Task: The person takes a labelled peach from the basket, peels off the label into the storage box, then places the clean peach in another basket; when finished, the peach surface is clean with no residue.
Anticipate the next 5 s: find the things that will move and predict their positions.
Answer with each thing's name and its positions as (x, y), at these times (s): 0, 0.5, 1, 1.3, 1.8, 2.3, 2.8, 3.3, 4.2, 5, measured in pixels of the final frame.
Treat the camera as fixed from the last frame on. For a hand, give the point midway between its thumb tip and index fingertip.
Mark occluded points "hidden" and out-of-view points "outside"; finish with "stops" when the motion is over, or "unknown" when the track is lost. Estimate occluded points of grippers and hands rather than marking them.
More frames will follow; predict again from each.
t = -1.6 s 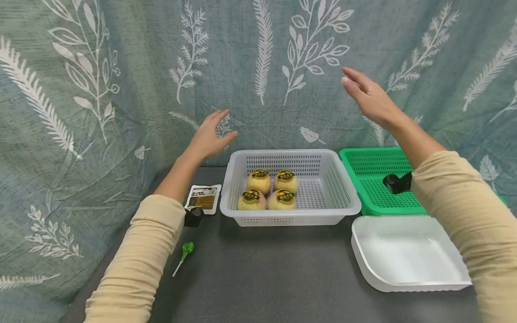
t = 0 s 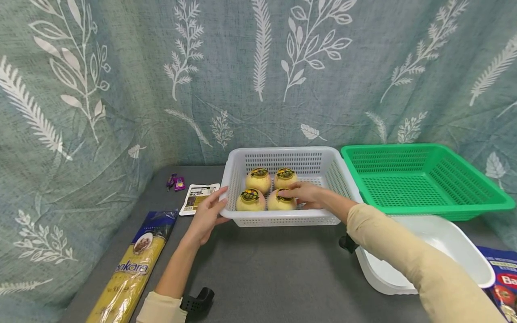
yellow-pink peach: (280, 201) (280, 201) (291, 179) (288, 193) (288, 262) stops
round black and yellow label: (284, 195) (284, 197) (300, 171) (298, 188) (294, 258) (296, 259) (297, 259) (296, 257) (340, 225) (375, 248)
left hand: (218, 192) (220, 190) (218, 192) (218, 192) (218, 192) (212, 181) (272, 231) (281, 254) stops
right hand: (273, 189) (273, 192) (286, 168) (282, 182) (277, 246) (280, 248) (280, 247) (286, 234) (333, 218) (365, 243)

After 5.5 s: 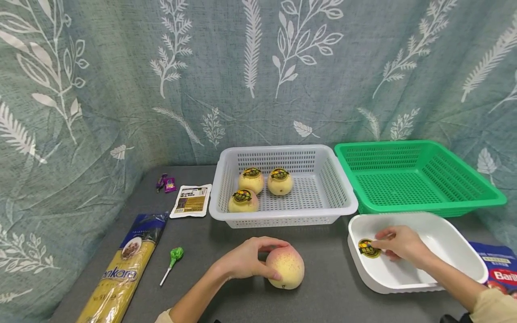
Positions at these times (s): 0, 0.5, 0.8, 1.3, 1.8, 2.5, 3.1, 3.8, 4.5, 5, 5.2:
yellow-pink peach: (285, 267) (285, 267) (285, 267) (284, 266) (283, 266) (283, 266) (354, 170) (372, 175) (362, 179) stops
left hand: (274, 258) (274, 258) (274, 258) (273, 253) (205, 188) (208, 196) stops
right hand: (361, 238) (338, 221) (300, 240) (278, 251) (276, 251) (274, 253) (348, 164) (362, 167) (351, 170) stops

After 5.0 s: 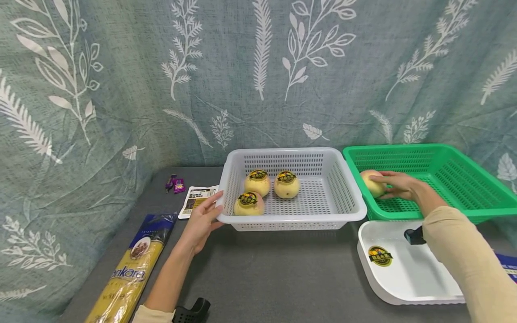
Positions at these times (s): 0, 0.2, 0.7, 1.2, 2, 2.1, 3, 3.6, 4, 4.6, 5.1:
yellow-pink peach: (249, 205) (249, 205) (249, 205) (249, 205) (249, 205) (249, 205) (250, 204) (273, 208) (286, 272) (288, 281) (288, 280)
round black and yellow label: (248, 198) (248, 198) (248, 198) (248, 198) (248, 198) (248, 198) (249, 198) (280, 202) (289, 266) (290, 276) (290, 272)
left hand: (213, 198) (213, 198) (213, 198) (214, 198) (214, 198) (214, 198) (213, 198) (214, 198) (214, 198) (228, 198) (278, 269)
right hand: (361, 174) (362, 174) (373, 164) (331, 152) (255, 187) (252, 188) (241, 196) (269, 195) (276, 254) (277, 265) (280, 259)

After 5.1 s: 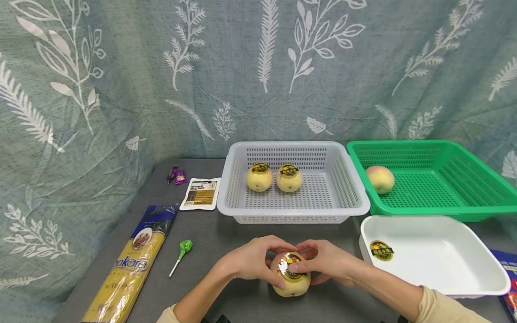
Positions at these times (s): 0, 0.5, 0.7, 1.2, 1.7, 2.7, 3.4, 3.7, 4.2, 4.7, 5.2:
yellow-pink peach: (290, 274) (290, 274) (290, 274) (290, 274) (290, 274) (291, 274) (290, 274) (290, 273) (290, 275) (325, 236) (396, 172)
round black and yellow label: (292, 266) (291, 267) (292, 266) (313, 242) (396, 255) (394, 277) stops
left hand: (279, 262) (279, 263) (279, 263) (279, 263) (278, 264) (279, 264) (279, 259) (239, 199) (217, 191) stops
right hand: (281, 253) (288, 249) (286, 254) (309, 234) (382, 247) (362, 225) (277, 257) (277, 257) (278, 258) (315, 220) (386, 163)

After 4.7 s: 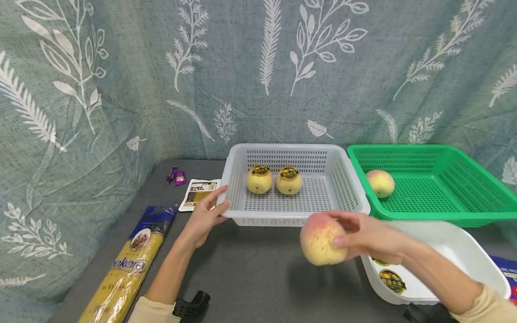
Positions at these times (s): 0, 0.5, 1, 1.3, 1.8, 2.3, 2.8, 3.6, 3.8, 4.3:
yellow-pink peach: (324, 240) (396, 176) (396, 201) stops
yellow-pink peach: (289, 181) (289, 181) (289, 181) (289, 181) (289, 181) (289, 181) (289, 181) (287, 184) (287, 183) (290, 162)
round black and yellow label: (289, 172) (289, 172) (289, 172) (289, 172) (289, 172) (289, 172) (289, 172) (287, 176) (288, 176) (295, 156)
right hand: (314, 223) (386, 167) (378, 192) (376, 192) (385, 186) (364, 128) (294, 143) (275, 172) (276, 171) (281, 153)

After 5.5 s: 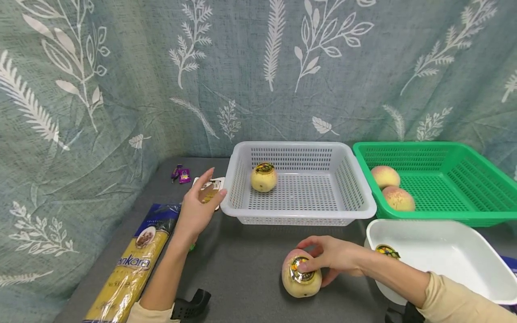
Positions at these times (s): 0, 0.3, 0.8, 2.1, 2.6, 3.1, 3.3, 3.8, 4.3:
round black and yellow label: (302, 270) (301, 269) (300, 267) (339, 245) (415, 249) (414, 254) stops
left hand: (215, 181) (259, 212) (289, 262) stops
right hand: (286, 254) (287, 252) (287, 250) (332, 235) (405, 241) (403, 249) (404, 245) (382, 226) (310, 253)

